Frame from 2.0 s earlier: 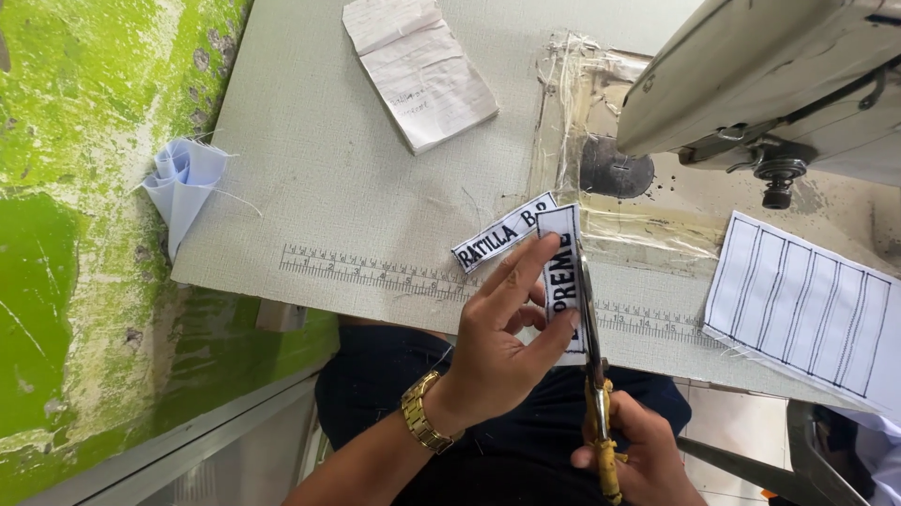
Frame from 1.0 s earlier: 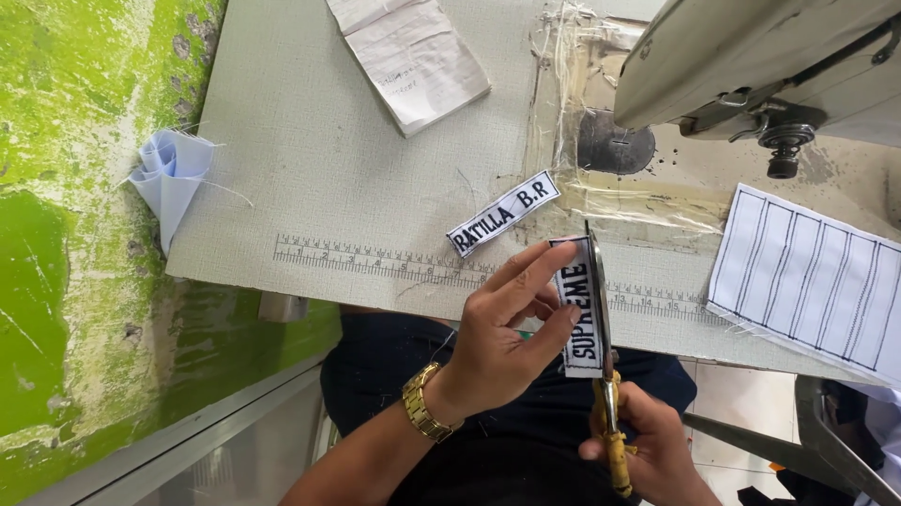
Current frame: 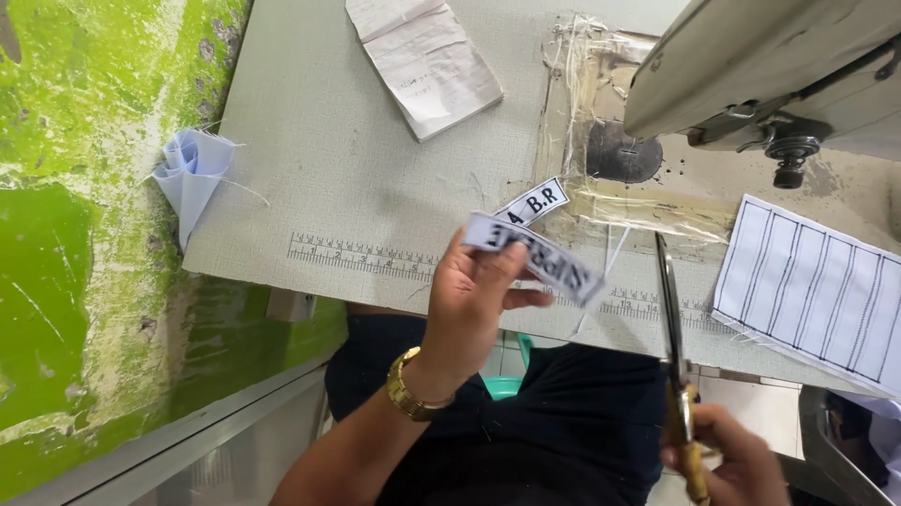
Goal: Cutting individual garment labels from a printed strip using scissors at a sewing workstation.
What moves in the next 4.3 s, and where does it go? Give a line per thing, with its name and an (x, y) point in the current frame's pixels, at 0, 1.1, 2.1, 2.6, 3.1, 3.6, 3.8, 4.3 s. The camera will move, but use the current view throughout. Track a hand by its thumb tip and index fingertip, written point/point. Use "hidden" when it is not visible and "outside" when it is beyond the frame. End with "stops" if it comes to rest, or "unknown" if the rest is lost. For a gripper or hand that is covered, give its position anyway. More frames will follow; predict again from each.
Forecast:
SUPREME label: (535, 259) (508, 279) (545, 287) (621, 204) (590, 285) (598, 265) (586, 252) (548, 266)
yellow-handled scissors: (679, 384) (588, 375) (639, 374) (721, 364) (736, 369) (635, 305) (623, 297) (709, 330)
left hand: (520, 257)/(519, 252) (562, 293)/(517, 353) (598, 296)/(594, 279) (601, 240)/(597, 209) (589, 331)/(600, 293) (600, 278)/(600, 330) (585, 266)/(594, 320) (539, 290)/(559, 281)
right hand: (656, 456)/(664, 436) (587, 462)/(572, 417) (616, 457)/(613, 429) (695, 457)/(690, 422) (700, 452)/(709, 414) (677, 394)/(683, 339) (660, 351)/(674, 286) (702, 326)/(671, 302)

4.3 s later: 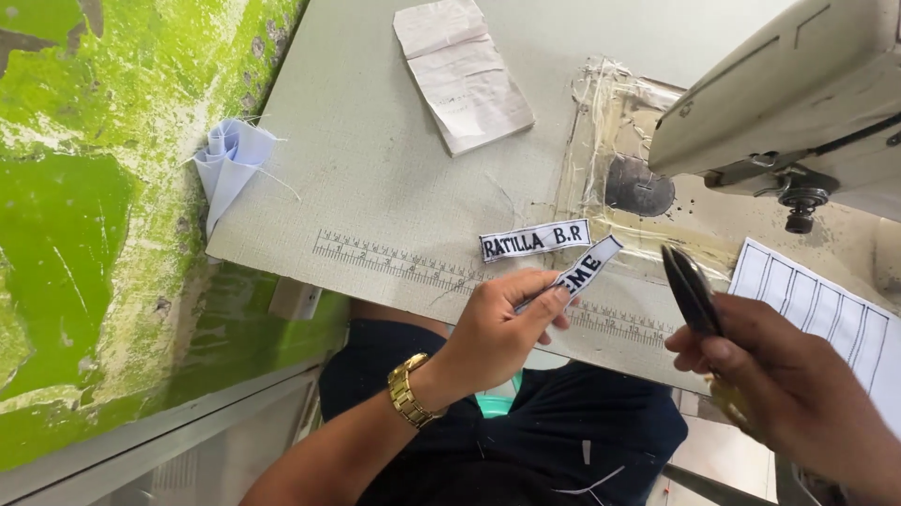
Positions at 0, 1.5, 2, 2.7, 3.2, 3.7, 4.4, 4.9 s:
SUPREME label: (574, 277) (655, 328) (654, 320) (646, 314) (643, 313) (660, 326) (674, 354) (661, 316)
yellow-handled scissors: (715, 351) (716, 360) (730, 356) (750, 350) (747, 340) (713, 327) (740, 333) (748, 308)
left hand: (567, 298)/(582, 292) (630, 349)/(640, 321) (620, 329)/(631, 315) (616, 328)/(624, 311) (608, 336)/(621, 323) (623, 341)/(640, 294) (631, 359)/(649, 344) (538, 252)/(528, 244)
right hand: (708, 348)/(680, 324) (660, 370)/(673, 356) (669, 359)/(690, 376) (684, 353)/(704, 357) (710, 341)/(720, 359) (667, 323)/(690, 342) (672, 342)/(679, 302) (694, 305)/(715, 327)

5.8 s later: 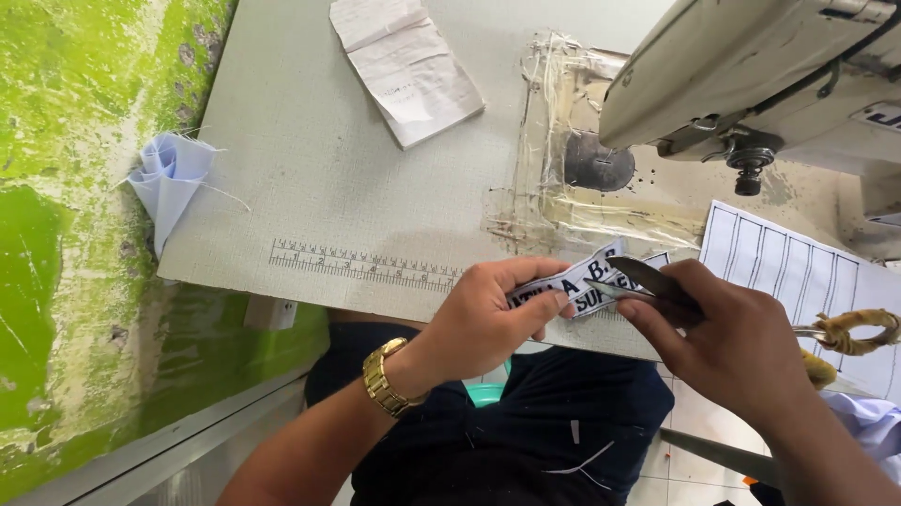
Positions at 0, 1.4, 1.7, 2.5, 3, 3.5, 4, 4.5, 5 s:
RATILLA B.R label: (566, 284) (594, 306) (596, 302) (591, 306) (594, 305) (576, 289) (565, 305) (559, 305) (558, 307)
yellow-handled scissors: (704, 308) (678, 327) (684, 327) (685, 326) (684, 329) (742, 314) (721, 313) (708, 318) (697, 319)
left hand: (565, 304)/(581, 275) (583, 302)/(571, 352) (581, 293)/(555, 347) (583, 316)/(563, 357) (590, 303)/(561, 353) (572, 309)/(591, 294) (574, 315)/(591, 294) (572, 313)/(584, 306) (569, 316)/(586, 307)
right hand: (628, 312)/(662, 297) (617, 344)/(649, 338) (610, 349)/(641, 336) (622, 346)/(656, 333) (618, 352)/(653, 346) (669, 326)/(698, 328) (640, 326)/(668, 322) (627, 324)/(662, 310) (625, 332)/(650, 317)

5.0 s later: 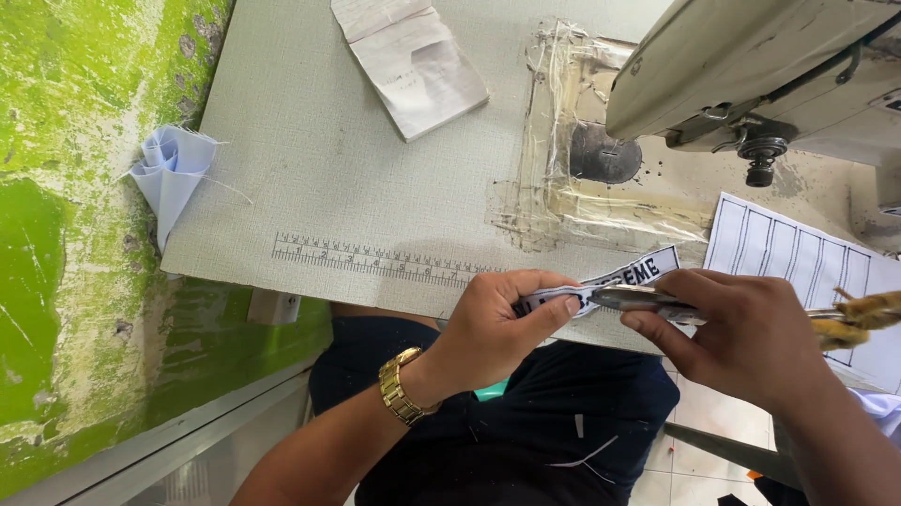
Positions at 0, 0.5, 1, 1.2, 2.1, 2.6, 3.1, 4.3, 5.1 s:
RATILLA B.R label: (562, 297) (549, 287) (540, 280) (540, 280) (544, 276) (540, 276) (546, 283) (510, 261) (481, 208)
yellow-handled scissors: (704, 309) (668, 296) (648, 286) (646, 289) (677, 283) (674, 287) (677, 291) (635, 267) (692, 227)
left hand: (574, 306)/(590, 297) (553, 297)/(570, 287) (540, 287)/(563, 280) (541, 285)/(564, 279) (543, 286)/(565, 274) (545, 284)/(559, 291) (551, 291)/(568, 295) (507, 267)/(523, 228) (415, 233)/(406, 188)
right hand: (630, 323)/(656, 308) (619, 303)/(646, 312) (592, 303)/(623, 307) (596, 300)/(635, 306) (609, 295)/(655, 300) (605, 297)/(650, 298) (609, 305)/(641, 307) (578, 276)/(598, 221) (681, 245)/(682, 222)

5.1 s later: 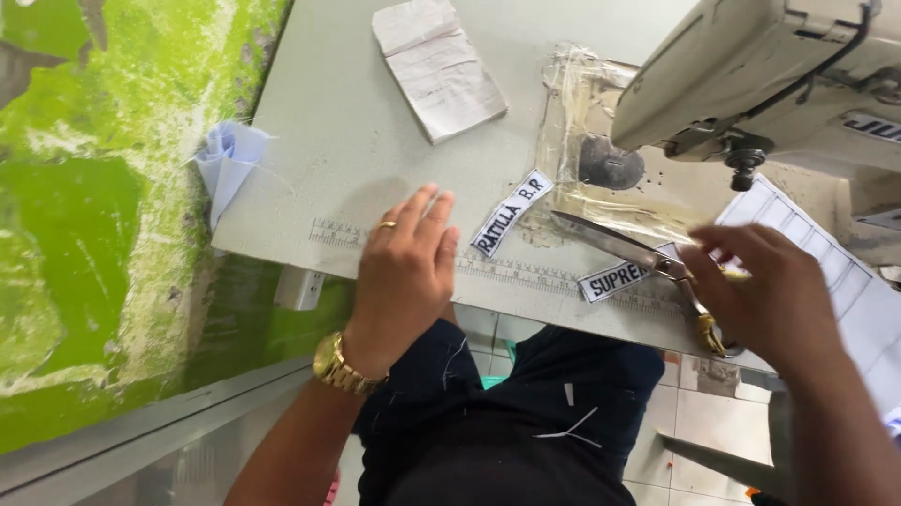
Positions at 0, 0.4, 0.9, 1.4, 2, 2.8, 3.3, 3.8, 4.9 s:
RATILLA B.R label: (511, 214) (505, 208) (563, 199) (585, 198) (585, 210) (530, 184) (531, 196) (547, 217) (449, 179)
yellow-handled scissors: (670, 267) (670, 267) (670, 267) (670, 267) (670, 267) (684, 262) (742, 291) (680, 264) (819, 250)
left hand: (453, 232)/(447, 194) (496, 242)/(480, 217) (492, 194)/(495, 215) (493, 169)/(494, 194) (547, 187)/(551, 203) (495, 195)/(493, 184) (493, 198)/(513, 183) (516, 211)/(530, 198) (429, 126)/(422, 134)
right hand: (686, 255)/(687, 235) (614, 265)/(616, 245) (561, 191)/(564, 212) (589, 186)/(589, 209) (610, 217)/(603, 224) (734, 331)/(724, 273) (752, 364)/(785, 284) (697, 316)/(728, 256) (822, 290)/(838, 277)

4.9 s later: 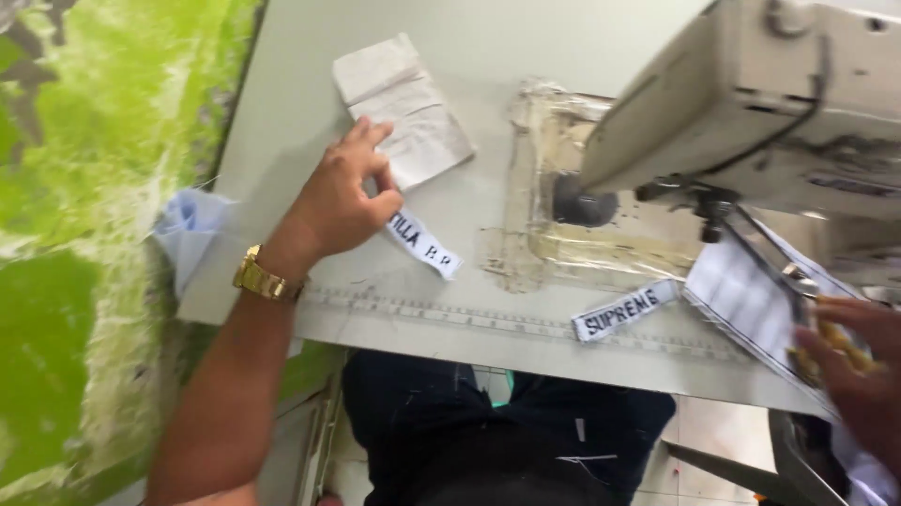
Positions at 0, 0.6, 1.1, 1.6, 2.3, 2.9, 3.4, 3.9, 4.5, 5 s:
RATILLA B.R label: (417, 240) (383, 321) (467, 312) (632, 333) (701, 291) (701, 291) (701, 291) (701, 291) (701, 291) (727, 299)
small paper notepad: (405, 112) (414, 199) (723, 375) outside outside stops
white uniform shirt: hidden hidden hidden hidden outside outside (606, 459) (496, 360) (536, 412) (437, 428)
left hand: (389, 196)/(383, 206) (374, 288)/(379, 285) (469, 275)/(480, 264) (657, 321)/(642, 300) (730, 312)/(717, 246) (647, 359)/(643, 322) (565, 436)/(571, 407) (353, 267)/(370, 257) (512, 440)/(509, 393) unknown
right hand: (802, 329)/(816, 316) (394, 265)/(460, 158) (759, 397)/(774, 366) outside outside outside outside (526, 418)/(531, 369) (534, 408)/(524, 363) (711, 318)/(741, 290)

